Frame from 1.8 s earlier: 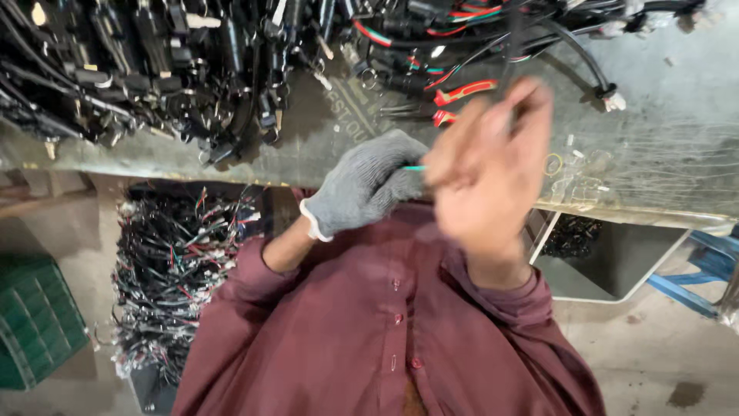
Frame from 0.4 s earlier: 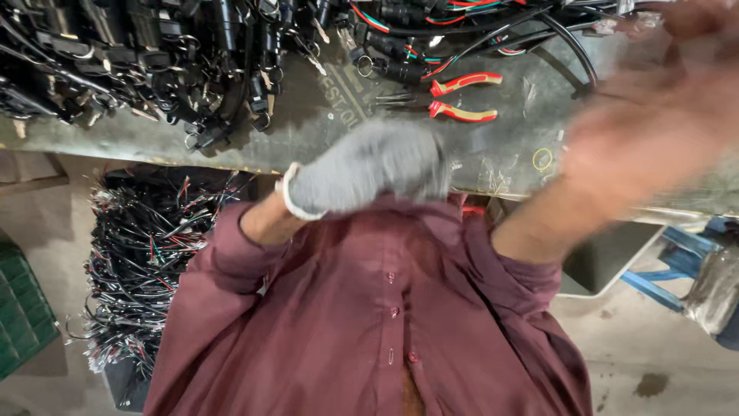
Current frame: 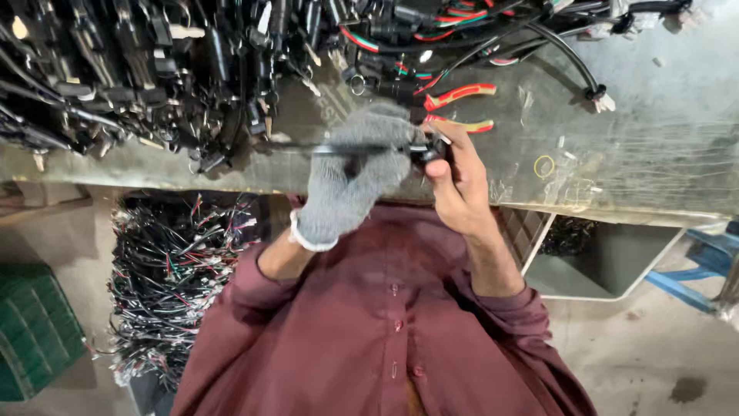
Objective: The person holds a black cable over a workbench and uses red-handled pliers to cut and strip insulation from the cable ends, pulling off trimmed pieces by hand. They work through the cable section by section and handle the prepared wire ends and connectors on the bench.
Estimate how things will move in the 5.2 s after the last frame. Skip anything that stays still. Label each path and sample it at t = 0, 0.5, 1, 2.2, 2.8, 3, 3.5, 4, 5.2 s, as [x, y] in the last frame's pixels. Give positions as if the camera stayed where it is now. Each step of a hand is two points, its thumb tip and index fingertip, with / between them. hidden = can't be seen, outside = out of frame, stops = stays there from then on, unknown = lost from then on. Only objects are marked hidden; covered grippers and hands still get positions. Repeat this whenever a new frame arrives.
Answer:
red and yellow pliers: [436, 111] [436, 111] [436, 111] [435, 126] [445, 168] [440, 170] [439, 168] [439, 184] [437, 198]
black key switch with cable: [398, 149] [388, 148] [402, 144] [413, 114] [430, 159] [427, 162] [424, 150] [436, 155] [439, 191]
left hand: [405, 152]/[406, 128] [412, 171]/[420, 125] [416, 189]/[424, 151] [397, 151]/[406, 130] [422, 211]/[406, 123] [423, 195]/[407, 118] [416, 191]/[404, 120] [382, 193]/[395, 140] [414, 224]/[419, 164]
right hand: [432, 159]/[434, 126] [422, 164]/[425, 130] [419, 172]/[419, 178] [420, 139]/[449, 105] [420, 163]/[441, 146] [409, 163]/[436, 150] [427, 170]/[442, 150] [425, 184]/[447, 174] [411, 186]/[422, 168]

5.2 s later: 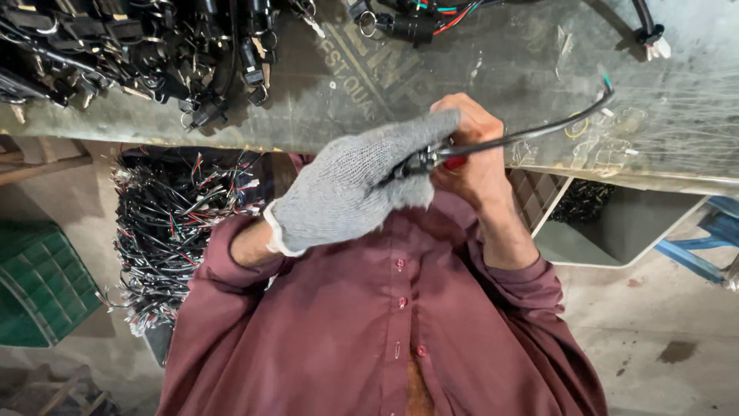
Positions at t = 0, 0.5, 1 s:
red and yellow pliers: [453, 159] [453, 160] [437, 148]
black key switch with cable: [456, 151] [448, 163] [405, 155]
left hand: [427, 188]/[436, 120] [427, 196]/[437, 124] [407, 176]/[409, 116]
right hand: [424, 147]/[437, 127] [422, 141]/[437, 126] [423, 162]/[438, 131]

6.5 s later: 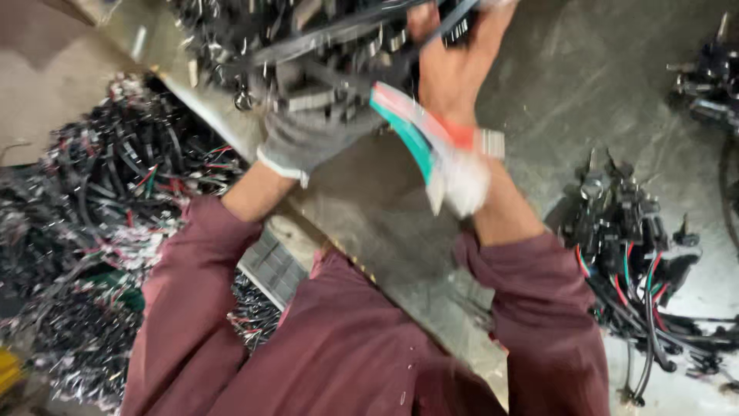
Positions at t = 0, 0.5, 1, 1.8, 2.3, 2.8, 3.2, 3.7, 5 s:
black key switch with cable: hidden hidden hidden hidden hidden hidden [465, 368] [393, 391] [489, 345]
bunch of black key switches with cables: [335, 49] [387, 142] [376, 165] [382, 169] [385, 178] [360, 217] stops
left hand: [376, 119]/[393, 74] [384, 158]/[410, 126] [292, 111]/[272, 79] [347, 168]/[350, 139] [358, 174]/[366, 131] [444, 280]/[467, 268] [436, 398]/[432, 395] [412, 333]/[432, 339] [487, 367]/[513, 352]

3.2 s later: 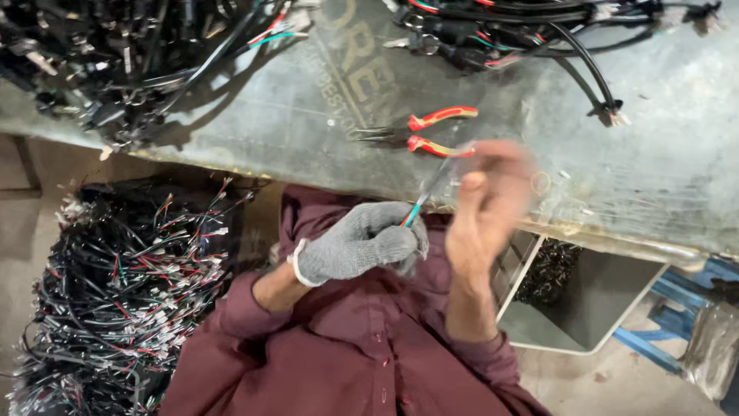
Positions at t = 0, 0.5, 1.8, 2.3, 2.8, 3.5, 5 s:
black key switch with cable: [423, 199] [372, 268] [426, 159] [395, 167] [392, 165] [418, 154] [402, 131]
left hand: [414, 245]/[422, 252] [342, 197]/[385, 201] [407, 161]/[430, 132] [427, 185]/[421, 154] [419, 193]/[421, 152] [412, 192]/[407, 129] [373, 161]/[386, 142]
right hand: [463, 166]/[483, 158] [364, 296]/[354, 271] [422, 166]/[419, 138] [434, 182]/[438, 157] [427, 195]/[427, 161] [423, 188]/[416, 160] [408, 160]/[441, 124]

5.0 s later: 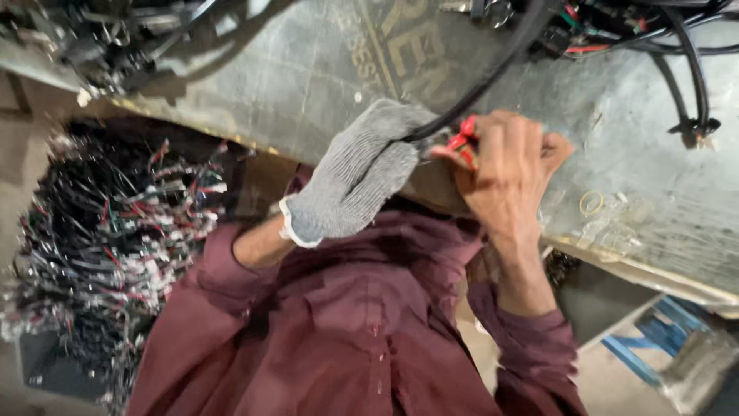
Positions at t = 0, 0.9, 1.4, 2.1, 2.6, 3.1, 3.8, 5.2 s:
red and yellow pliers: [462, 139] [462, 163] [464, 188] [461, 202] [453, 138] [466, 133] stops
black key switch with cable: [439, 124] [449, 164] [456, 167] [442, 201] [378, 128] hidden hidden hidden
black key switch with cable: hidden hidden hidden hidden hidden hidden [448, 187] [464, 256]
left hand: [399, 155]/[417, 133] [432, 217]/[440, 127] [420, 208]/[431, 150] [424, 242]/[448, 162] [389, 158]/[389, 104] [396, 113]/[400, 31] [418, 223]/[430, 219] [461, 287]/[458, 233]
right hand: [435, 151]/[481, 114] [437, 160]/[453, 146] [445, 182]/[461, 174] [416, 169]/[443, 167] [417, 148]/[465, 120] [650, 54]/[650, 56] [495, 161]/[498, 129] [694, 402]/[657, 389]

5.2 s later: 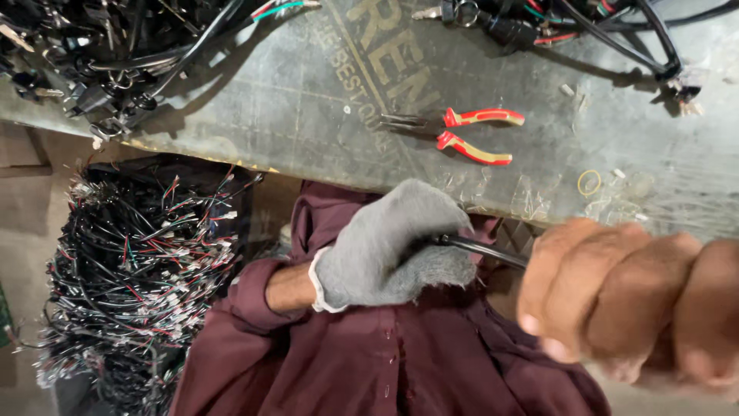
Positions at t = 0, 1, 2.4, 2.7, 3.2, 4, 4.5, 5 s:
red and yellow pliers: [451, 129] [451, 129] [451, 129] [451, 129] [451, 129] [477, 177] [453, 175] [450, 180]
black key switch with cable: [468, 245] [395, 173] [431, 152] [404, 177] [428, 137] [448, 161] [436, 178] [434, 172]
left hand: [470, 277]/[459, 225] [417, 192]/[408, 160] [432, 197]/[439, 147] [424, 222]/[441, 187] [425, 169]/[443, 137] [416, 174]/[431, 131] [414, 216]/[433, 138] [430, 218]/[421, 139]
right hand: [712, 360]/[675, 352] [435, 183]/[439, 144] [438, 190]/[427, 172] [433, 217]/[404, 166] [455, 176]/[464, 147] [449, 165]/[458, 152] [422, 167]/[450, 155] [440, 180]/[444, 156]

